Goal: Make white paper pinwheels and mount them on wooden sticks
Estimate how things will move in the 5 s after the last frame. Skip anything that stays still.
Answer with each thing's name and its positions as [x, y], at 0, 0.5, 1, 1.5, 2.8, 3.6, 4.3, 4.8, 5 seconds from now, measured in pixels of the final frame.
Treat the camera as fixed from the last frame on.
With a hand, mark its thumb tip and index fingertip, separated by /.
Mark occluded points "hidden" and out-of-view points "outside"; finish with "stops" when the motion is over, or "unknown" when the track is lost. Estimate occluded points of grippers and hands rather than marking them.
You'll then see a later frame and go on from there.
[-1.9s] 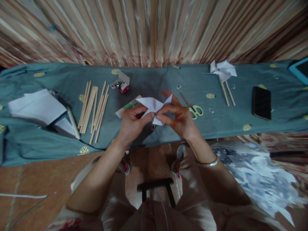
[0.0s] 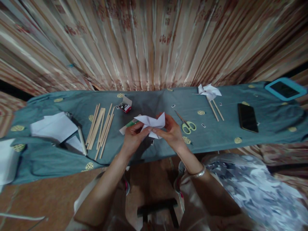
white paper pinwheel: [151, 125] [152, 127] [152, 128] [152, 127] [154, 127] [153, 126] [153, 127] [158, 127] [160, 126]
left hand: [153, 128]/[152, 127] [153, 128]/[151, 131] [153, 128]/[153, 128] [152, 128]/[151, 134] [153, 128]/[152, 131] [154, 128]/[152, 130] [154, 129]/[153, 128] [146, 126]/[146, 126] [150, 126]/[148, 125]
right hand: [151, 130]/[156, 116] [152, 130]/[153, 126] [152, 131]/[154, 126] [152, 130]/[154, 128] [153, 129]/[155, 126] [152, 131]/[154, 125] [153, 131]/[153, 127] [159, 128]/[159, 125] [161, 128]/[161, 125]

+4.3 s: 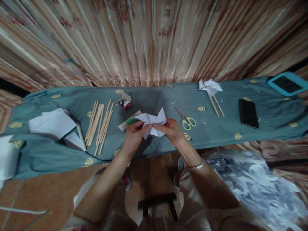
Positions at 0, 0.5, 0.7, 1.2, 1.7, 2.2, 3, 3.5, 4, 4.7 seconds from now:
white paper pinwheel: [152, 123] [157, 122] [159, 122] [162, 123] [162, 123] [163, 125] [159, 144] [161, 144] [163, 144] [164, 143]
wooden stick: [106, 132] [106, 132] [106, 132] [104, 132] [101, 133] [99, 133] [157, 143] hidden hidden hidden
left hand: [153, 125]/[152, 124] [144, 121]/[145, 122] [149, 121]/[147, 121] [110, 126]/[111, 121] [108, 125]/[109, 120] [109, 128]/[110, 124] [157, 148]/[157, 148] [155, 150]/[157, 151] [157, 149]/[155, 157] [156, 150]/[158, 154]
right hand: [152, 126]/[152, 123] [158, 124]/[158, 121] [160, 123]/[160, 120] [162, 125]/[162, 121] [164, 126]/[163, 121] [165, 129]/[164, 124] [166, 144]/[161, 144] [174, 143]/[164, 140] [174, 142]/[167, 140] [170, 142]/[167, 140]

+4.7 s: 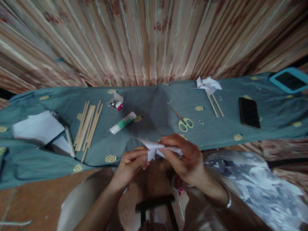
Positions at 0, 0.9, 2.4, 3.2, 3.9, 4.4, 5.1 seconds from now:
white paper pinwheel: [156, 149] [152, 145] [152, 144] [153, 144] [147, 137] [129, 124] [130, 117]
wooden stick: hidden [146, 185] [157, 183] [158, 184] [151, 183] [134, 171] [132, 162]
metal thumbtack: hidden hidden hidden hidden [147, 137] [129, 124] [130, 118]
left hand: [148, 156]/[150, 161] [154, 162]/[153, 159] [160, 162]/[159, 161] [160, 162]/[159, 162] [154, 156]/[154, 155] [138, 147]/[141, 141] [140, 149]/[140, 141]
right hand: [163, 149]/[159, 148] [150, 147]/[155, 145] [154, 144]/[157, 142] [153, 146]/[156, 143] [163, 139]/[164, 134] [137, 176]/[144, 170] [138, 151]/[144, 148]

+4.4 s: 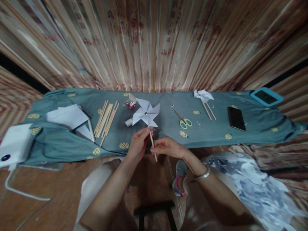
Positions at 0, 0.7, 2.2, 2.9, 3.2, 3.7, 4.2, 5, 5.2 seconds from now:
white paper pinwheel: [146, 113] [146, 109] [156, 113] [156, 114] [156, 113] stops
metal thumbtack: [146, 113] [146, 109] [156, 113] [156, 114] [156, 113] stops
left hand: [152, 129]/[152, 128] [153, 131]/[151, 129] [160, 135]/[158, 133] stops
right hand: [149, 152]/[152, 154] [151, 133]/[153, 136] [167, 116]/[167, 118] [161, 121]/[162, 124] [158, 124]/[159, 127] [171, 113]/[170, 115] [172, 112]/[172, 112] [169, 115]/[170, 115] [169, 115]/[170, 116]

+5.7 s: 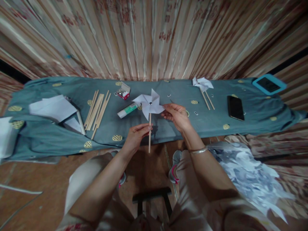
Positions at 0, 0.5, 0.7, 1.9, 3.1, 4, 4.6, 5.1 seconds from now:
right hand: [162, 105]/[163, 108] [157, 110]/[158, 113] [153, 113]/[155, 116] [168, 100]/[167, 98] [159, 107]/[160, 112] [158, 105]/[153, 120] [174, 101]/[172, 103] [167, 106]/[166, 108]

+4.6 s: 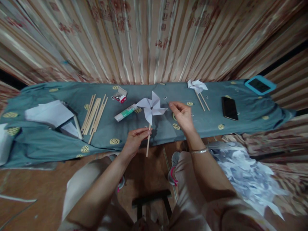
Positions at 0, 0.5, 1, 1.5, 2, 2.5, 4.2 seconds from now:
white paper pinwheel: [152, 108] [147, 108] [142, 108] [138, 106] [134, 107] [123, 103] [190, 80]
wooden stick: [149, 133] [145, 134] [142, 132] [139, 131] [137, 133] [127, 133] [195, 95]
metal thumbtack: [152, 108] [150, 107] [147, 106] [146, 105] [146, 105] [142, 102] hidden
left hand: [153, 131]/[151, 129] [152, 130]/[150, 128] [150, 129]/[148, 127] [150, 128]/[148, 126] [149, 128]/[148, 126] [147, 126]/[145, 124] [150, 125]/[149, 123]
right hand: [169, 104]/[168, 105] [162, 108]/[162, 110] [158, 113]/[159, 114] [152, 118]/[153, 119] [149, 121]/[149, 124] [146, 123]/[148, 124] [196, 100]/[200, 98]

